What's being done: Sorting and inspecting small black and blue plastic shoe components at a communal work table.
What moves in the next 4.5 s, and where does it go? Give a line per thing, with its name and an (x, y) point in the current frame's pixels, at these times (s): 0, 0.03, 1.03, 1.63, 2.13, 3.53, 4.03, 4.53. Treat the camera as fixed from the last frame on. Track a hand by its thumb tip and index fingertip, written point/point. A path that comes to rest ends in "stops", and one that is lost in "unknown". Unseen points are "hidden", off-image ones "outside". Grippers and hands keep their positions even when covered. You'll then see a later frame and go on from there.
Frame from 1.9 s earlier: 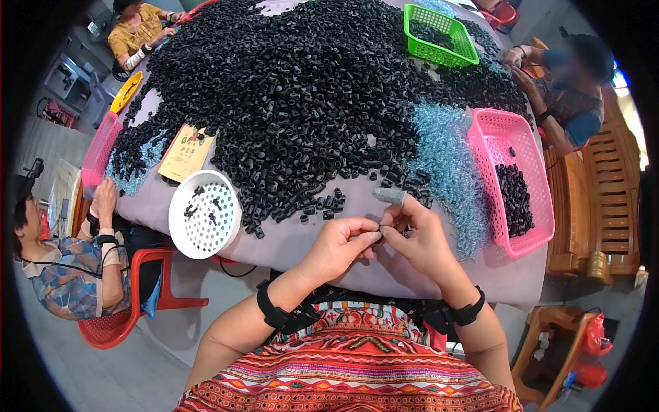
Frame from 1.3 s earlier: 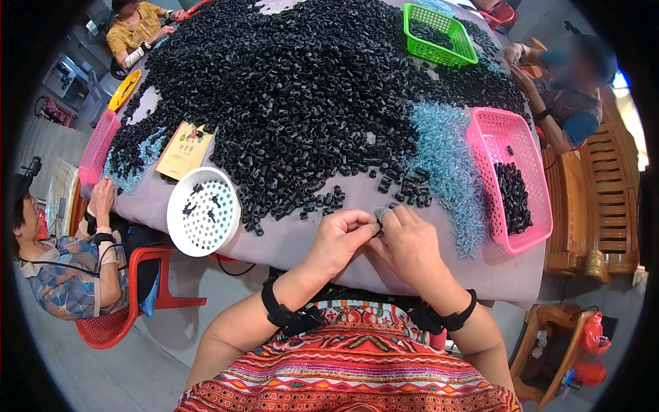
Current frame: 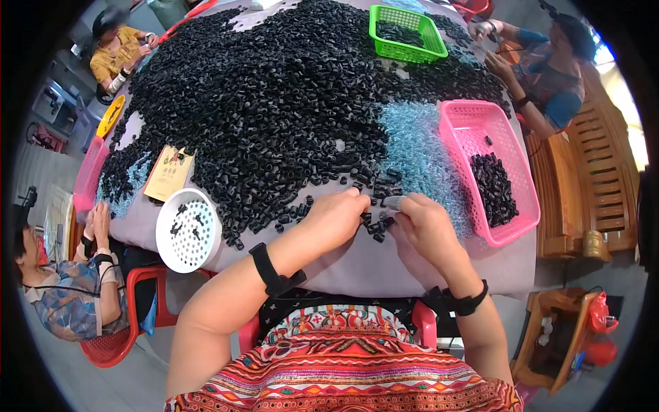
small black plastic piece: (366, 217) (365, 217) (355, 233) (357, 239) (368, 237) (344, 233) (355, 234) (358, 230)
left hand: (359, 218)/(361, 210) (358, 218)/(360, 210) (354, 238)/(351, 231) (356, 246)/(353, 240) (368, 241)/(370, 239) (341, 240)/(345, 234) (353, 240)/(356, 237) (359, 232)/(364, 231)
right hand: (407, 217)/(402, 204) (397, 217)/(394, 208) (399, 211)/(398, 203) (411, 207)/(408, 199) (374, 226)/(381, 224) (366, 225)/(368, 217) (369, 222)/(364, 211) (359, 219)/(360, 205)

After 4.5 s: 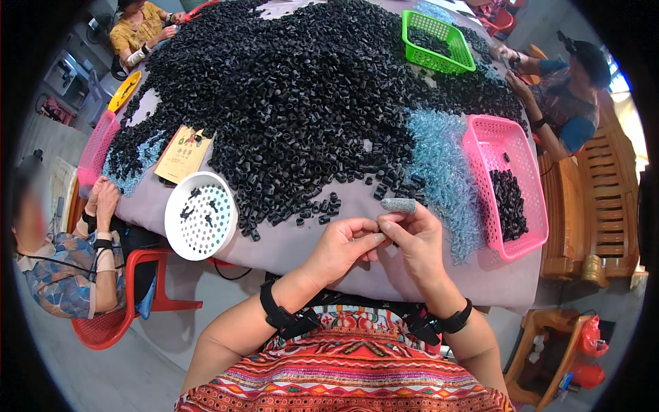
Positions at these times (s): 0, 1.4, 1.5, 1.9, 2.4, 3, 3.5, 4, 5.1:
small black plastic piece: hidden hidden hidden (392, 239) (391, 238) (382, 232) (378, 239) (376, 232) (374, 238)
left hand: (382, 233)/(386, 233) (381, 236)/(390, 247) (381, 239)/(389, 250) (392, 243)/(393, 236) (384, 241)/(390, 233) (377, 237)/(379, 229) (376, 246)/(380, 239) (380, 238)/(387, 231) (373, 239)/(378, 240)
right hand: (384, 221)/(385, 207) (376, 248)/(384, 226) (376, 249)/(387, 235) (511, 213)/(520, 191) (426, 230)/(426, 222) (442, 221)/(440, 214) (438, 219)/(434, 212) (395, 245)/(392, 224) (385, 243)/(381, 233)

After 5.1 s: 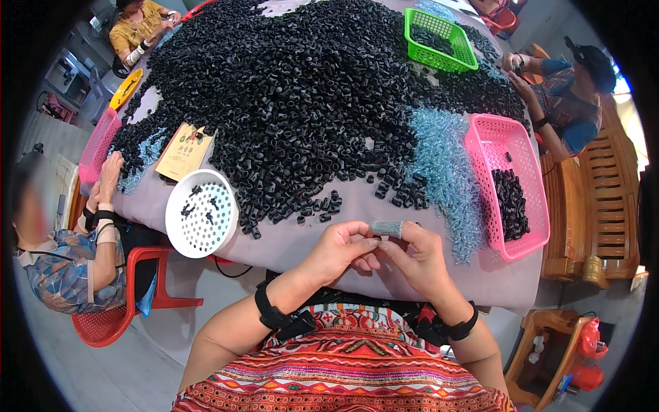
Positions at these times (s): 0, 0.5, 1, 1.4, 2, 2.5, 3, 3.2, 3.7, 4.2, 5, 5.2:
small black plastic piece: (375, 237) (363, 221) (360, 221) (364, 223) (372, 229) (375, 228) (378, 225) (378, 231) hidden hidden hidden hidden
small black plastic piece: hidden hidden (368, 179) (379, 182) (379, 226) (378, 227) (380, 223) hidden hidden hidden hidden hidden
left hand: (374, 238)/(378, 239) (360, 224)/(363, 218) (359, 232)/(363, 223) (361, 228)/(365, 220) (372, 233)/(375, 225) (372, 231)/(377, 227) (376, 227)/(384, 241) (378, 229)/(387, 244) (401, 253)/(402, 239) (391, 255)/(389, 247) (399, 259)/(402, 248) (406, 253)/(408, 242)
right hand: (385, 241)/(382, 231) (388, 211)/(374, 194) (375, 181)/(372, 177) (381, 186)/(376, 177) (390, 225)/(391, 217) (384, 231)/(389, 224) (376, 233)/(389, 225) (376, 239)/(391, 234) (512, 215)/(521, 198) (463, 267)/(480, 239) (461, 247)/(471, 223) (441, 227)/(445, 213)

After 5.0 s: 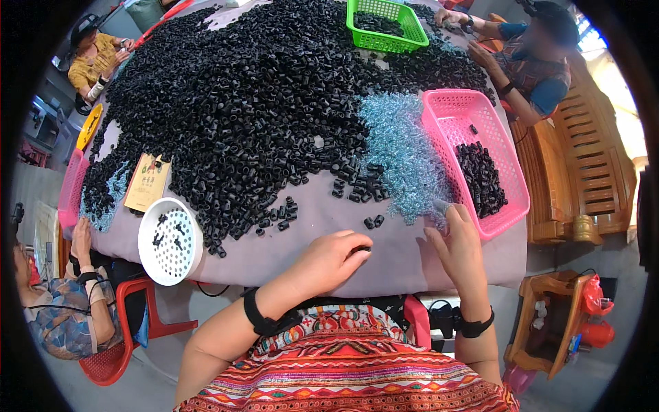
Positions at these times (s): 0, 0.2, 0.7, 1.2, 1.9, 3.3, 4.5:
small black plastic piece: (364, 248) (371, 242) (351, 244) (349, 245) (349, 245) (342, 238) (342, 243)
left hand: (367, 255)/(369, 243) (373, 248)/(375, 235) (353, 250)/(355, 236) (350, 251)/(352, 237) (351, 251)/(352, 237) (341, 243)/(346, 237) (341, 250)/(347, 239)
right hand: (432, 231)/(439, 205) (406, 215)/(409, 199) (411, 207)/(415, 200) (409, 200)/(404, 179) (404, 199)/(401, 171) (388, 224)/(379, 209) (412, 241)/(416, 234)

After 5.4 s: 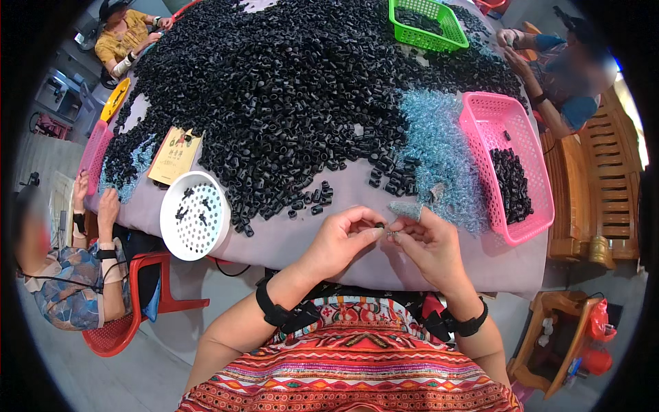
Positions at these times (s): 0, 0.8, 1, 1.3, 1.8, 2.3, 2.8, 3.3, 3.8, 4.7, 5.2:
small black plastic piece: (379, 226) (369, 231) (362, 218) (358, 224) (316, 218) (326, 219) (356, 225) (358, 220) (366, 211) hidden hidden
small black plastic piece: hidden hidden hidden hidden hidden (332, 179) (361, 220) (360, 217) (367, 209) hidden hidden
left hand: (379, 229)/(386, 216) (369, 234)/(377, 230) (361, 225)/(368, 221) (359, 231)/(363, 223) (319, 224)/(321, 217) (328, 224)/(330, 215) (356, 233)/(361, 222) (355, 222)/(362, 220) (359, 213)/(368, 217) (328, 232)/(323, 222) (324, 220)/(322, 202)
right hand: (398, 235)/(392, 208) (381, 236)/(373, 219) (382, 226)/(374, 205) (410, 194)/(405, 176) (343, 186)/(334, 179) (339, 181)/(329, 175) (366, 217)/(360, 200) (364, 218)/(366, 210) (360, 226)/(376, 216) (510, 200)/(519, 177) (438, 231)/(441, 227)

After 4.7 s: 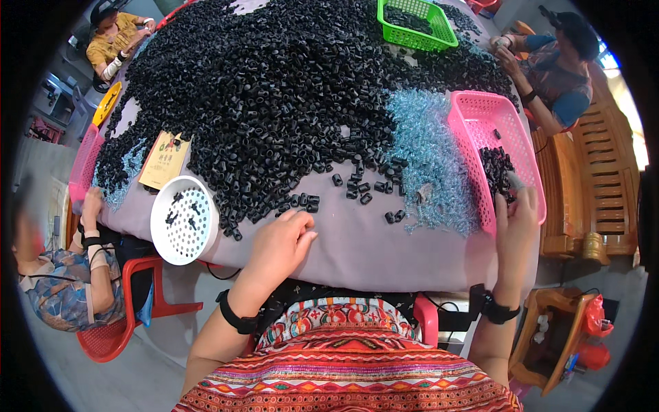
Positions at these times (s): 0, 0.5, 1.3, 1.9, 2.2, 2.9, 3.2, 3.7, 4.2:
small black plastic piece: hidden hidden (312, 206) (358, 234) (358, 238) (363, 236) (362, 231) (357, 236) (358, 236)
left hand: (315, 235)/(310, 225) (311, 223)/(308, 205) (309, 211)/(312, 201) (358, 241)/(360, 228) (358, 244)/(360, 231) (369, 243)/(373, 233) (367, 238)/(370, 230) (366, 238)/(370, 229) (374, 240)/(371, 235)
right hand: (499, 199)/(508, 175) (426, 231)/(428, 227) (426, 236)/(429, 232) (422, 230)/(418, 219) (418, 230)/(421, 223) (390, 235)/(384, 209) (396, 228)/(392, 208) (391, 241)/(389, 228) (385, 243)/(382, 215)

